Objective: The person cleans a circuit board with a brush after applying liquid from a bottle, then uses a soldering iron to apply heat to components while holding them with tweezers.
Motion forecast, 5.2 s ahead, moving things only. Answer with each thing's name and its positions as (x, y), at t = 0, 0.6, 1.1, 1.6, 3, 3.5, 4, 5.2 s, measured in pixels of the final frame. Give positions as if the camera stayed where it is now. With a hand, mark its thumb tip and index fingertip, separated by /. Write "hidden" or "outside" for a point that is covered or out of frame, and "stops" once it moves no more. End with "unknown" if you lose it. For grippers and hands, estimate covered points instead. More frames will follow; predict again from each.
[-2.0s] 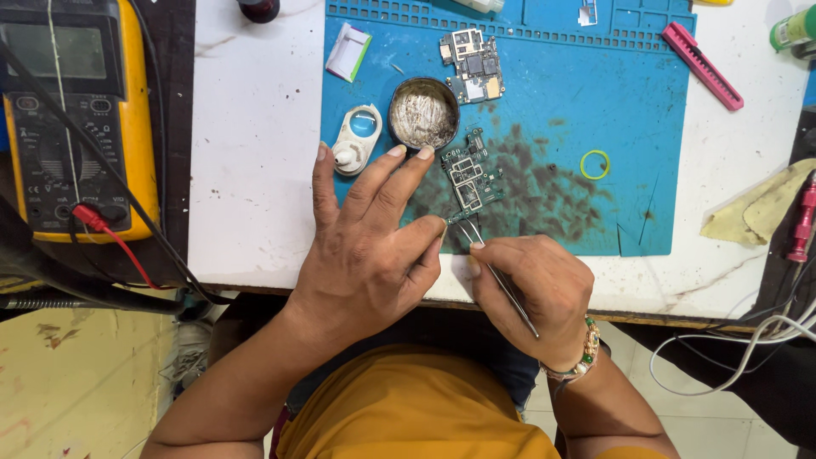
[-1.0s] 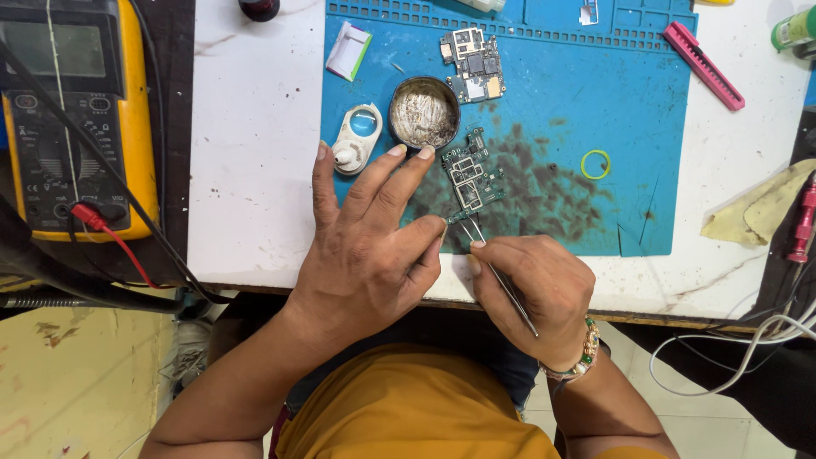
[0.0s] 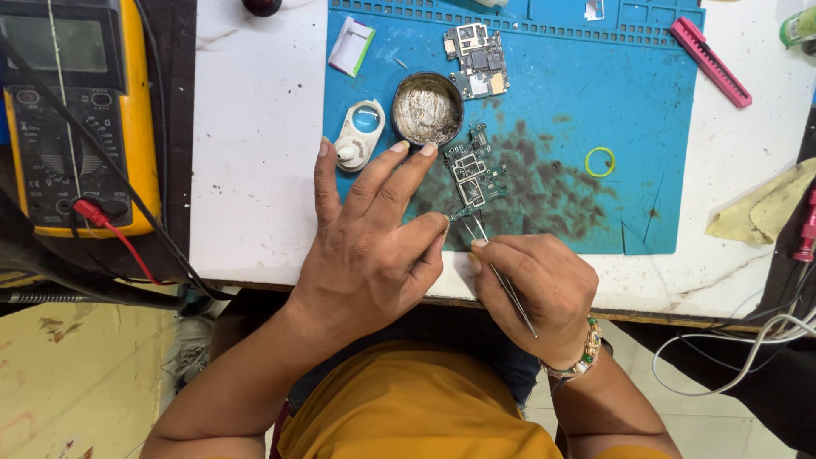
metal tweezers: (500, 275) (500, 277) (500, 277) (498, 276) (532, 130) stops
yellow and white toothbrush: hidden hidden hidden hidden hidden (593, 49) (654, 48) (633, 40)
brown bottle with needle cap: hidden hidden hidden hidden hidden hidden outside (359, 162)
green circuit board with long narrow arm: (472, 173) (471, 175) (471, 175) (471, 174) (461, 231) (524, 261) stops
right hand: (475, 262)/(481, 245) (474, 261)/(481, 244) (475, 262)/(481, 244) (473, 260)/(479, 244) outside/(698, 5) (559, 36)/(568, 23) (590, 14)/(606, 19) (581, 13)/(595, 1)

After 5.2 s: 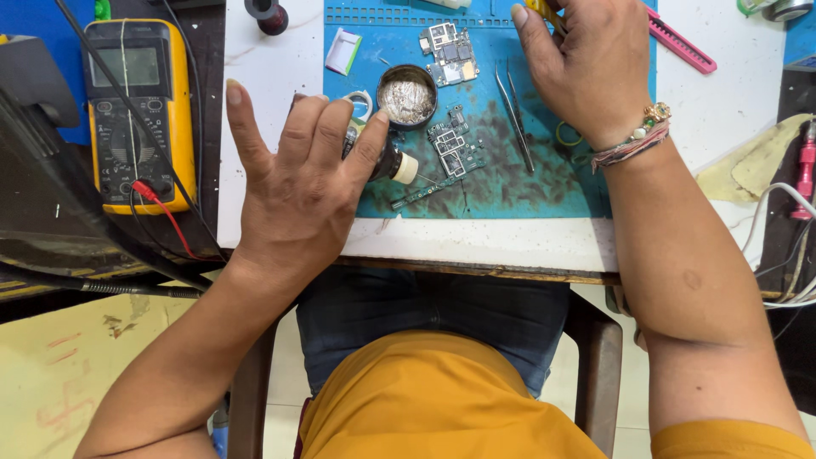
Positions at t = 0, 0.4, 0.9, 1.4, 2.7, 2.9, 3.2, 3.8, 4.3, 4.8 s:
yellow and white toothbrush: (542, 9) (540, 12) (534, 17) (558, 19) (482, 201) (482, 214) (481, 213) (479, 213) (483, 228) (532, 227)
brown bottle with needle cap: (363, 152) (365, 143) (368, 139) (262, 90) (257, 73) stops
green circuit board with long narrow arm: (451, 148) (451, 148) (451, 148) (451, 148) (416, 98) (424, 100) (421, 100) (422, 104) stops
left hand: (339, 153)/(369, 123) (338, 147)/(366, 117) (355, 147)/(390, 113) (307, 106)/(233, 49) (418, 203)/(412, 188) (421, 205)/(418, 188) (421, 206)/(418, 190) (421, 210)/(418, 195) stops
right hand: (532, 19)/(540, 7) (531, 24)/(539, 12) (527, 28)/(536, 12) (537, 23)/(545, 29) (499, 221)/(476, 198) (503, 242)/(478, 209) (500, 245)/(476, 205) (494, 241)/(471, 206) (501, 261)/(473, 221) (535, 235)/(532, 212)

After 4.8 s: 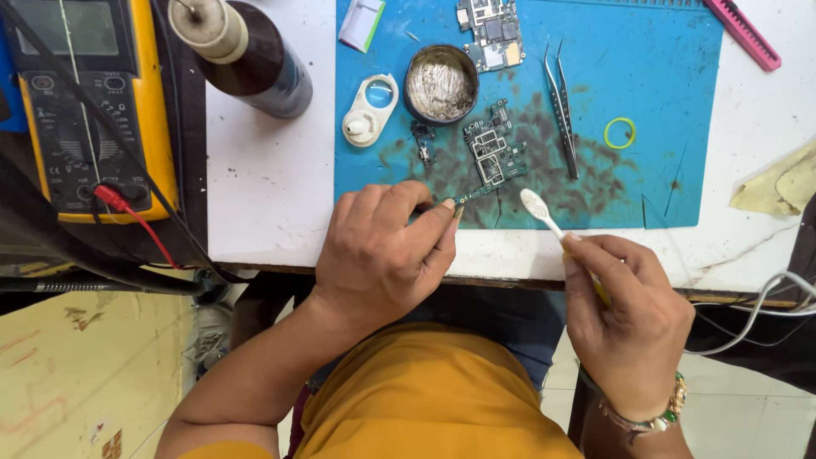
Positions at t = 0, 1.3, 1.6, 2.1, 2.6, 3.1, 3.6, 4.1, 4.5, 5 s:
yellow and white toothbrush: (571, 247) (524, 198) (528, 208) (531, 213) (532, 210) (521, 194) (516, 197) (529, 216) (523, 208) (530, 214)
right hand: (572, 254)/(575, 233) (543, 232)/(516, 195) (546, 242)/(519, 207) (549, 247)/(523, 213) (554, 240)/(527, 213) (542, 231)/(513, 193) (537, 236)/(508, 196) (561, 250)/(520, 216) (555, 245)/(514, 209) (562, 247)/(522, 215)

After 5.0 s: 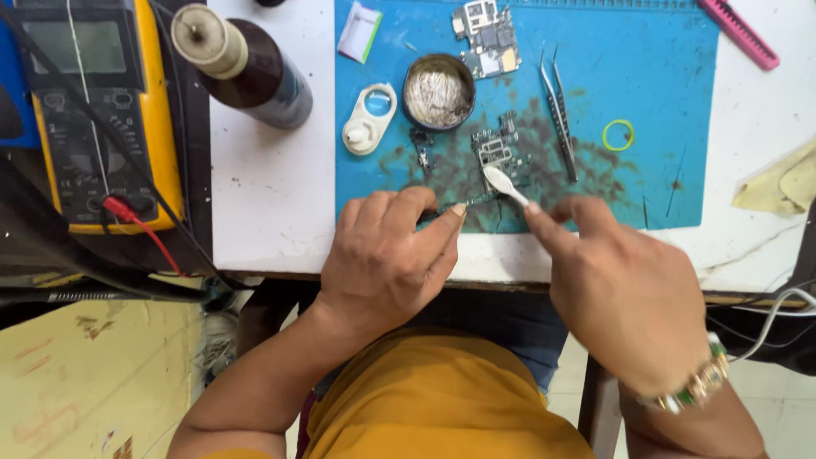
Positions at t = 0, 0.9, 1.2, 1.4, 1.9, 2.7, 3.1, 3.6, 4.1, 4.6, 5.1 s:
metal tweezers: (558, 116) (558, 116) (558, 116) (558, 116) (558, 116) (558, 116) (558, 116) (560, 111) (618, 148) (613, 191) (559, 190)
yellow and white toothbrush: (537, 213) (533, 193) (532, 199) (531, 192) (535, 212) (538, 201) (617, 111) (623, 101) stops
green circuit board with long narrow arm: (497, 156) (501, 154) (501, 153) (499, 154) (505, 157) (508, 157) (499, 161) (497, 160) (502, 161) (493, 170) (472, 168)
left hand: (452, 228)/(457, 209) (451, 230)/(457, 209) (453, 228)/(456, 211) (452, 230)/(457, 214) (453, 224)/(457, 205) (455, 233)/(464, 213) (453, 229)/(459, 210) (454, 234)/(456, 210) (455, 234)/(445, 205) (464, 250)/(451, 220) (476, 267)/(461, 232)
right hand: (569, 246)/(530, 214) (565, 232)/(525, 195) (568, 242)/(525, 202) (562, 232)/(528, 199) (573, 259)/(526, 217) (562, 229)/(531, 203) (636, 140)/(622, 115) (588, 166)/(600, 172) (598, 156)/(613, 171) (579, 184)/(596, 172) (530, 199)/(540, 162)

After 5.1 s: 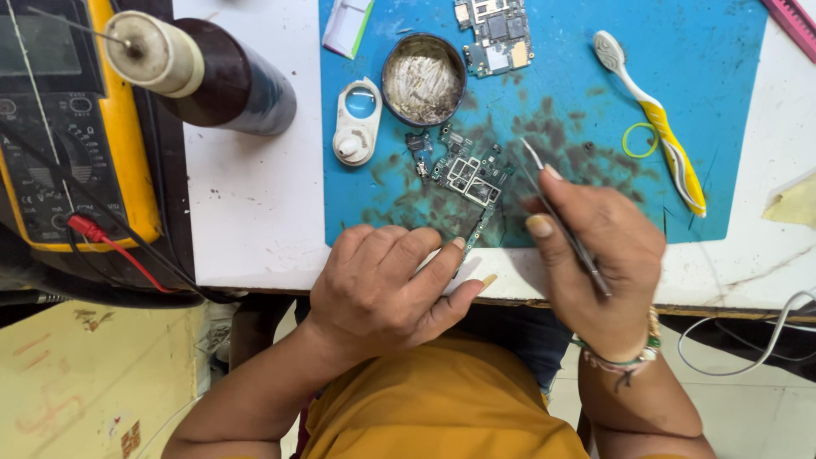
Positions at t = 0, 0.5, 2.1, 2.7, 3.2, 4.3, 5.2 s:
metal tweezers: (565, 223) (584, 221) hidden (613, 97) (621, 103) (576, 129) (573, 132)
green circuit board with long narrow arm: (469, 173) (466, 178) (496, 131) (484, 125) (488, 135) (482, 145) (483, 146)
left hand: (472, 281)/(456, 244) (471, 277)/(453, 227) (473, 153)/(481, 78) (468, 167)/(485, 78) (471, 168)/(479, 94) (470, 178)/(476, 105) (468, 182)/(473, 107)
right hand: (533, 211)/(544, 172) (545, 213)/(564, 187) outside (571, 112)/(571, 99) (555, 141)/(573, 110) (520, 163)/(533, 147) (518, 162)/(532, 148)

